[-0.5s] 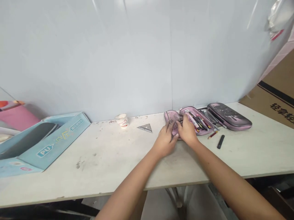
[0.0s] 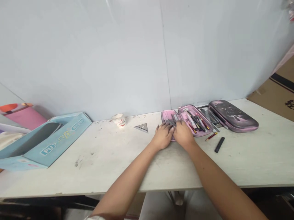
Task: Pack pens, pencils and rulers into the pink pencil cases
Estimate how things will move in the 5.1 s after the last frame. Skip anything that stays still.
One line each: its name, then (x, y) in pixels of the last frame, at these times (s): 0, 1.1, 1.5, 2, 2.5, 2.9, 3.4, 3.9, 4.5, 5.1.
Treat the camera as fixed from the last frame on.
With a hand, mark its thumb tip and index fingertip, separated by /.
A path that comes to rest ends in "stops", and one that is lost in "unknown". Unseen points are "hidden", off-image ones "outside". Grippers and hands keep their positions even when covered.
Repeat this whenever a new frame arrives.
pink and grey pencil case: (187, 122) (187, 122) (187, 122) (187, 122) (187, 122) (184, 121) (183, 128) (169, 124) (166, 127) (170, 138)
grey triangular set square: (142, 127) (140, 130) (147, 135) (153, 125) (174, 123) (174, 123) hidden hidden hidden hidden
clear straight ruler: (173, 122) (178, 126) (178, 126) (178, 126) (178, 126) (178, 126) hidden hidden hidden hidden
left hand: (173, 128)/(174, 126) (136, 129)/(139, 126) (143, 138)/(146, 134) (146, 135)/(148, 126) (157, 137)/(161, 130) (161, 129)/(169, 122) (185, 133)/(182, 120) (172, 115)/(166, 117) (169, 119)/(162, 120) (184, 134)/(176, 129)
right hand: (176, 127)/(176, 125) (144, 132)/(145, 131) (145, 127)/(144, 128) (158, 123)/(157, 118) (198, 114)/(199, 112) (204, 119)/(204, 118) (197, 116)/(190, 116) (190, 128)/(184, 121) (186, 135)/(191, 143) (177, 125)/(186, 130)

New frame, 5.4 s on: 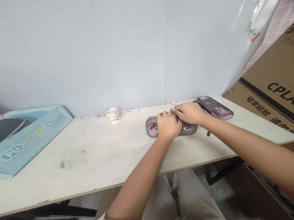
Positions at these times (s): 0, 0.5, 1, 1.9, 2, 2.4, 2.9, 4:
pink and grey pencil case: (171, 126) (165, 126) (167, 120) (200, 108) (194, 114) (126, 113) (88, 147) (82, 141)
pink and grey pencil case: (215, 108) (215, 108) (215, 108) (215, 108) (215, 108) (215, 108) (215, 108) (209, 104)
flat black lead case: (209, 133) (209, 133) (209, 133) (209, 133) (209, 133) (209, 133) hidden (208, 117)
left hand: (179, 118)/(176, 117) (153, 116)/(155, 115) (144, 110)/(152, 110) (193, 113)/(185, 106) (191, 123)/(181, 113) (120, 131)/(114, 118) (76, 148)/(78, 144) (216, 120)/(202, 108)
right hand: (172, 110)/(177, 115) (171, 117)/(173, 116) (176, 119)/(176, 110) (208, 116)/(209, 109) (202, 119)/(204, 111) (133, 125)/(138, 112) (93, 151)/(91, 152) (212, 105)/(212, 102)

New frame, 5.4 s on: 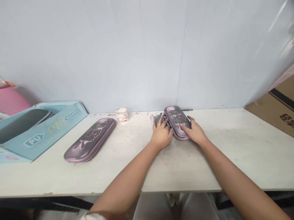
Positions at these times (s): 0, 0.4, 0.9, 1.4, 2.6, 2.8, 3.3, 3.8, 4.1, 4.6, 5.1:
pink and grey pencil case: (178, 122) (173, 109) (160, 116) (162, 116) (179, 111) (162, 110) (162, 111) (162, 112) (164, 117) (193, 124) (211, 130)
bunch of grey rulers and pens: (159, 120) (163, 122) (169, 124) stops
left hand: (173, 129)/(172, 126) (170, 122)/(162, 112) (159, 123)/(162, 112) (162, 123)/(166, 113) (169, 122)/(164, 112) (161, 116)/(157, 109) (162, 117)/(161, 116) (160, 115)/(160, 118) (166, 117)/(162, 116) (178, 121)/(180, 124) (205, 138)/(198, 126)
right hand: (181, 124)/(188, 116) (174, 131)/(181, 117) (181, 124)/(184, 121) (183, 124)/(182, 123) (181, 124)/(179, 125) (185, 121)/(183, 123) (189, 120)/(188, 122) (192, 116)/(187, 117) (183, 123)/(186, 122) (218, 122)/(216, 122) (228, 133)/(225, 126)

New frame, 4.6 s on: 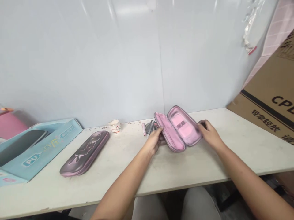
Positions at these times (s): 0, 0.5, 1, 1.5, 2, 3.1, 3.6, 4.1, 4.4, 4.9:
pink and grey pencil case: (178, 128) (195, 132) (201, 133) stops
thick pale pink marker: (144, 129) (144, 129) (144, 129) (144, 129) (142, 134) (148, 145) (138, 141) (145, 137) (150, 139) (147, 137)
flat black lead case: (154, 143) (154, 143) (154, 143) (154, 143) (154, 143) (154, 143) (154, 143) (156, 130) (156, 129) hidden
left hand: (164, 128)/(167, 130) (190, 140)/(184, 130) (168, 133)/(169, 131) (137, 137)/(140, 135) (139, 135)/(142, 130) (143, 131)/(151, 136) (134, 130)/(138, 132) (145, 135)/(148, 135) (150, 140)/(152, 139) (148, 138)/(150, 130)
right hand: (198, 124)/(198, 125) (209, 133)/(207, 127) (193, 139)/(191, 138) (142, 135)/(144, 128) (139, 136)/(140, 135) (156, 126)/(153, 124) (157, 138)/(158, 137) (156, 128)/(158, 122) (157, 125)/(162, 122) (158, 127)/(157, 127)

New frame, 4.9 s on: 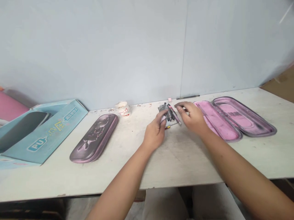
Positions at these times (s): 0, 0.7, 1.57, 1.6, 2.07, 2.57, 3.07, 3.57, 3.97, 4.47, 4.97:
thick pale pink marker: (163, 120) (167, 115) (172, 116) (172, 116) (170, 117) (159, 115) (148, 116) (147, 115) (148, 116) (183, 106) (249, 106)
left hand: (166, 122)/(167, 113) (173, 115)/(173, 115) (175, 118)/(175, 122) (175, 118)/(175, 122) (174, 117)/(175, 116) (153, 106)/(159, 111) (141, 108)/(153, 110) (141, 109)/(153, 110) (142, 108)/(154, 109) (178, 96)/(189, 100) (247, 125)/(234, 116)
right hand: (179, 108)/(176, 109) (185, 102)/(184, 98) (177, 110)/(176, 110) (177, 110)/(176, 110) (175, 113)/(173, 115) (177, 111)/(168, 111) (167, 120)/(163, 126) (166, 121)/(164, 129) (167, 120)/(164, 128) (195, 116)/(192, 119) (260, 112)/(260, 114)

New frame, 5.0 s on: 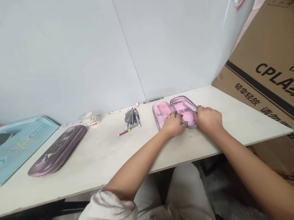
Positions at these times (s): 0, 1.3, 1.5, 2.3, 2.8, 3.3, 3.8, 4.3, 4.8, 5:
pink and grey pencil case: (177, 114) (177, 114) (177, 114) (174, 114) (174, 118) (170, 120) stops
thick pale pink marker: (192, 107) (188, 115) stops
slim pink and white pen: (138, 117) (138, 117) (138, 117) (138, 117) (138, 117) (138, 117) (136, 118) (136, 117) (131, 120) (130, 119)
bunch of grey rulers and pens: (131, 119) (126, 121) (121, 122) (126, 123) stops
left hand: (187, 124)/(182, 116) (128, 123)/(129, 122) (128, 119)/(131, 122) (192, 118)/(190, 112) (158, 121)/(160, 117) (123, 123)/(128, 120) (127, 121)/(128, 121) (131, 120)/(134, 126) (122, 118)/(122, 116) (119, 118)/(121, 117)
right hand: (196, 112)/(199, 113) (133, 123)/(137, 122) (130, 126)/(133, 124) (197, 111)/(201, 112) (196, 115)/(200, 115) (140, 123)/(144, 122) (137, 124)/(142, 124) (131, 119)/(136, 110) (138, 117)/(138, 123) (132, 120)/(137, 128)

